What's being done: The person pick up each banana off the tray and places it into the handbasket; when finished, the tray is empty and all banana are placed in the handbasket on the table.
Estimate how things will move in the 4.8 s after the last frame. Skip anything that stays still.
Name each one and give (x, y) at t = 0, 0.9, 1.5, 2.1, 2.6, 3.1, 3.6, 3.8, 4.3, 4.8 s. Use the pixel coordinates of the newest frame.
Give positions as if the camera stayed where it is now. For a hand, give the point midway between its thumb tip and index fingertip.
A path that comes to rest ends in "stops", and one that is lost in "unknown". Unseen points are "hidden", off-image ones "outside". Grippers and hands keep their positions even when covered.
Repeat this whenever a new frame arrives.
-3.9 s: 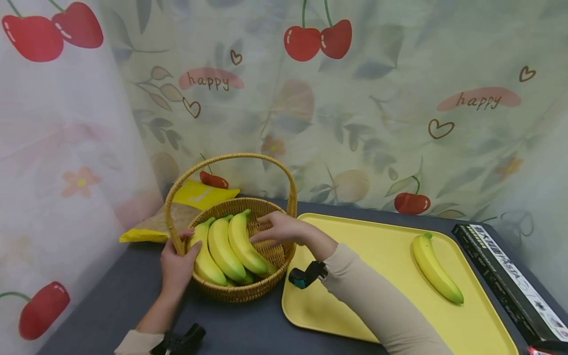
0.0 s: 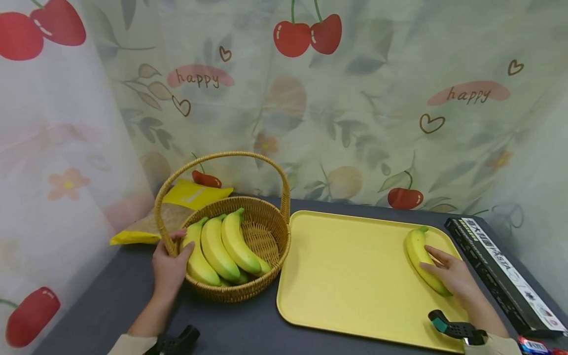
yellow banana with green tips: (423, 262) (422, 261) (423, 257) (421, 255) (413, 251) (402, 246) (379, 248) (368, 248) (343, 251) (323, 251)
right hand: (417, 250) (415, 253) (415, 250) (413, 247) (406, 244) (395, 241) (375, 246) (365, 249) (344, 252) (329, 253)

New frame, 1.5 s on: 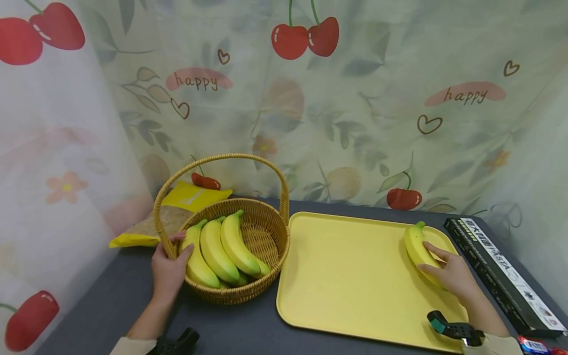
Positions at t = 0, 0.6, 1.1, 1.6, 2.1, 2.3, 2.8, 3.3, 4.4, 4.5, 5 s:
yellow banana with green tips: (422, 257) (419, 255) (411, 251) (399, 246) (375, 247) (365, 248) (340, 250) (321, 250) (256, 228) (255, 227) (251, 232)
right hand: (414, 251) (412, 247) (405, 244) (394, 242) (374, 247) (364, 250) (343, 253) (328, 254) (260, 225) (259, 223) (253, 226)

